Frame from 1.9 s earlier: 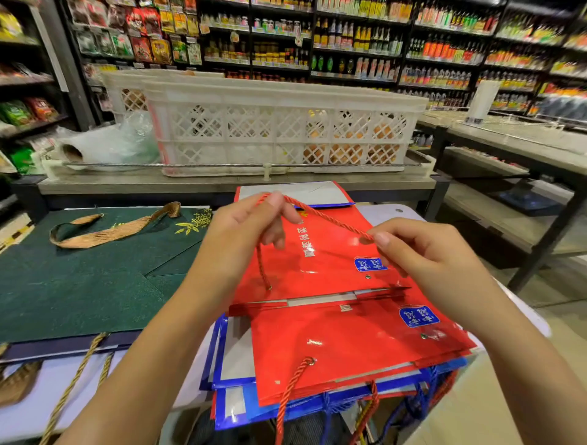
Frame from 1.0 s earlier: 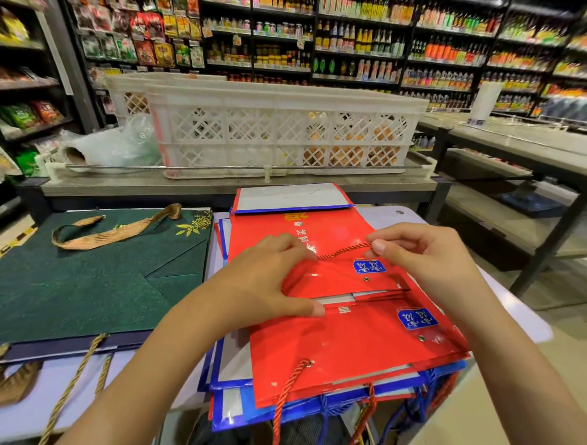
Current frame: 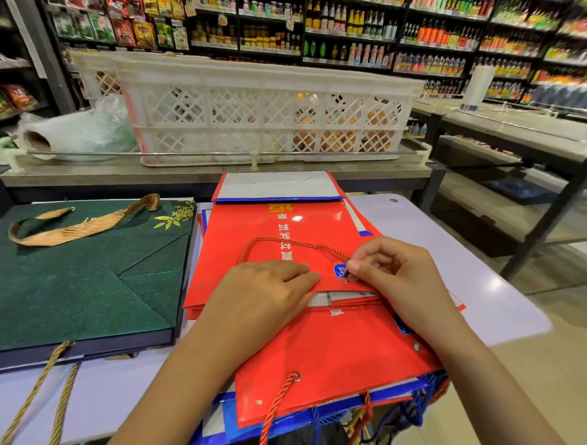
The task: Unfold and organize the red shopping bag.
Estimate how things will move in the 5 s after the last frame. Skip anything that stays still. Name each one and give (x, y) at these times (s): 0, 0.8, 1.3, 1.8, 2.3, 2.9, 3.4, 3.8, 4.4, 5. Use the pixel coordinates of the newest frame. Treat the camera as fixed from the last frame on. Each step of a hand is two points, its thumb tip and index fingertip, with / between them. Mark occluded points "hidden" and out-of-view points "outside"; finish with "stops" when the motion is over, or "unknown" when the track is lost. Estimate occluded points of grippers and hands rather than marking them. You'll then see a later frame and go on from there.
red shopping bag with rope handles: (284, 237) (279, 228) (268, 223) (261, 220) (264, 220) (272, 215) (277, 220) (278, 220) (285, 204) (293, 175)
left hand: (311, 292)/(312, 285) (289, 263)/(286, 261) (319, 264)/(303, 280) (307, 251)/(300, 267) (307, 259)/(299, 268) (241, 206)/(234, 205) (245, 217)/(244, 220) (247, 223)/(249, 225) (296, 254)/(273, 210) (269, 166)/(278, 157)
right hand: (346, 264)/(348, 265) (336, 280)/(327, 266) (330, 248)/(322, 259) (315, 242)/(306, 256) (318, 241)/(307, 249) (339, 221)/(330, 229) (328, 215)/(328, 240) (351, 204)/(348, 225) (360, 204)/(358, 207) (322, 197)/(308, 203)

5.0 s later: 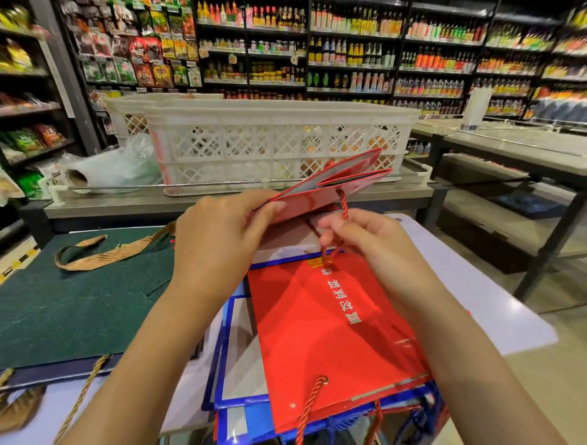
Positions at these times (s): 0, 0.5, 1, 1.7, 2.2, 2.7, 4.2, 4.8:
red shopping bag with rope handles: (303, 204) (270, 118) (302, 181) (302, 260) (308, 273) (291, 256) (284, 258) (281, 251)
left hand: (283, 198)/(289, 189) (209, 146)/(222, 180) (246, 228)/(255, 220) (234, 268)/(229, 291) (246, 282)/(245, 298) (235, 265)/(234, 279) (335, 327)/(330, 305) (312, 301)/(316, 294)
right hand: (328, 221)/(316, 227) (329, 238)/(317, 246) (337, 249)/(348, 257) (372, 259)/(361, 253) (400, 270)/(411, 283) (373, 263)/(378, 269) (336, 262)/(325, 266) (332, 272)/(327, 264)

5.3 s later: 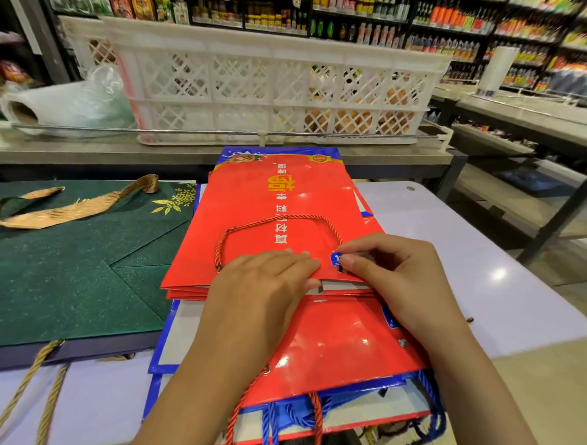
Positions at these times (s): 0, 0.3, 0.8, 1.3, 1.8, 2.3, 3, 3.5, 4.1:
red shopping bag with rope handles: (280, 220) (276, 218) (266, 209) (261, 209) (259, 211) (260, 212) (262, 217) (263, 216) (263, 206)
left hand: (314, 280)/(315, 270) (310, 272)/(310, 265) (290, 256)/(291, 252) (303, 265)/(296, 272) (298, 269)/(298, 271) (285, 259)/(280, 267) (256, 261)/(264, 255) (262, 263)/(268, 258) (272, 252)/(274, 247)
right hand: (341, 258)/(337, 251) (348, 252)/(327, 256) (332, 262)/(315, 253) (321, 252)/(306, 261) (313, 259)/(299, 272) (313, 259)/(293, 253) (307, 264)/(308, 274) (329, 251)/(321, 266) (358, 233)/(368, 213)

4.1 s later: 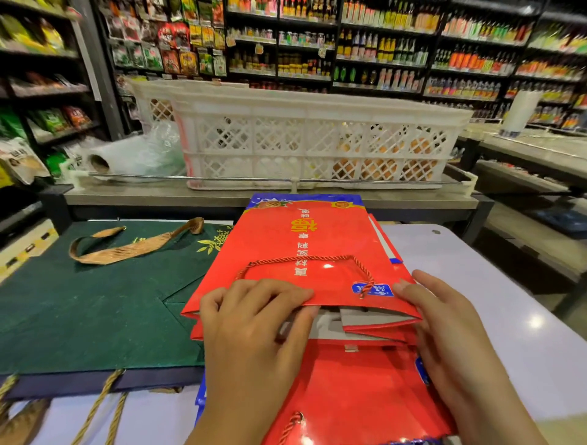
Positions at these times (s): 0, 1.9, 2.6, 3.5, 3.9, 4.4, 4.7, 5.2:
red shopping bag with rope handles: (303, 257) (141, 261) (139, 300) (142, 293) (147, 287) (144, 286) (121, 290) (112, 290)
red shopping bag with rope handles: (353, 381) (353, 381) (353, 381) (353, 381) (353, 381) (353, 381) (353, 381) (331, 319)
left hand: (314, 303)/(314, 298) (26, 222)/(39, 226) (44, 282)/(51, 283) (107, 275)/(100, 243) (127, 288)/(107, 251) (125, 286)/(108, 252) (158, 274)/(151, 249) (293, 414)/(300, 332)
right hand: (389, 285)/(397, 264) (214, 274)/(218, 255) (191, 288)/(203, 285) (162, 282)/(185, 242) (146, 288)/(189, 249) (148, 287)/(188, 254) (194, 276)/(202, 265) (367, 414)/(340, 333)

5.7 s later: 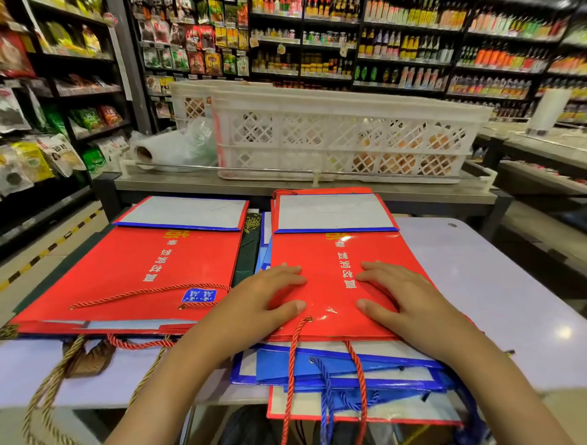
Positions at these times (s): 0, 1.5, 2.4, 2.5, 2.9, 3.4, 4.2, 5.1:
red shopping bag with rope handles: (344, 257) (343, 260) (347, 262) (346, 259) (345, 257) (331, 264) stops
left hand: (306, 299)/(313, 273) (317, 261)/(323, 267) (315, 213)/(316, 238) (318, 214)/(321, 237) (389, 275)/(376, 263) (365, 325)/(368, 319) (373, 312)/(375, 314) (369, 309)/(368, 311)
right hand: (353, 300)/(347, 270) (367, 305)/(360, 304) (418, 305)/(398, 305) (425, 308)/(412, 309) (416, 289)/(417, 283) (396, 280)/(392, 279) (396, 305)/(396, 292) (402, 315)/(386, 296)

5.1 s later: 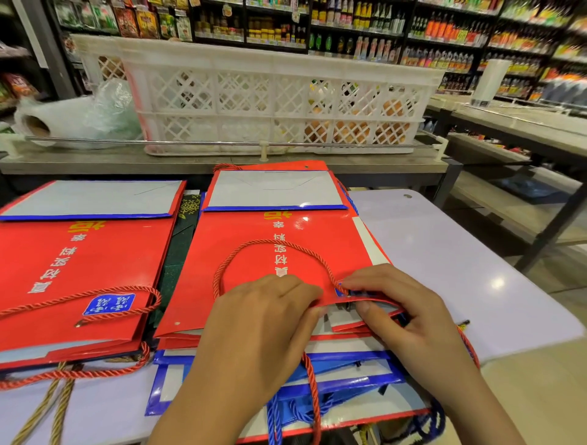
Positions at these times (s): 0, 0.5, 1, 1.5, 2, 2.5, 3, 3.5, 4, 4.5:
red shopping bag with rope handles: (278, 246) (279, 246) (279, 246) (281, 245) (280, 245) (276, 248) (277, 249) (276, 250) (281, 234) (271, 239)
left hand: (318, 301)/(319, 301) (336, 307)/(329, 314) (342, 304)/(337, 304) (342, 316)/(339, 327) (316, 306)/(310, 285) (260, 315)/(275, 301) (266, 315)/(277, 306) (266, 310)/(276, 303) (291, 288)/(289, 274) (359, 167)/(304, 177)
right hand: (357, 302)/(338, 282) (353, 294)/(333, 284) (357, 298)/(338, 288) (361, 291)/(343, 275) (361, 296)/(345, 279) (346, 273)/(338, 289) (355, 273)/(351, 287) (367, 264)/(351, 271) (378, 242)/(362, 233) (312, 232)/(294, 197)

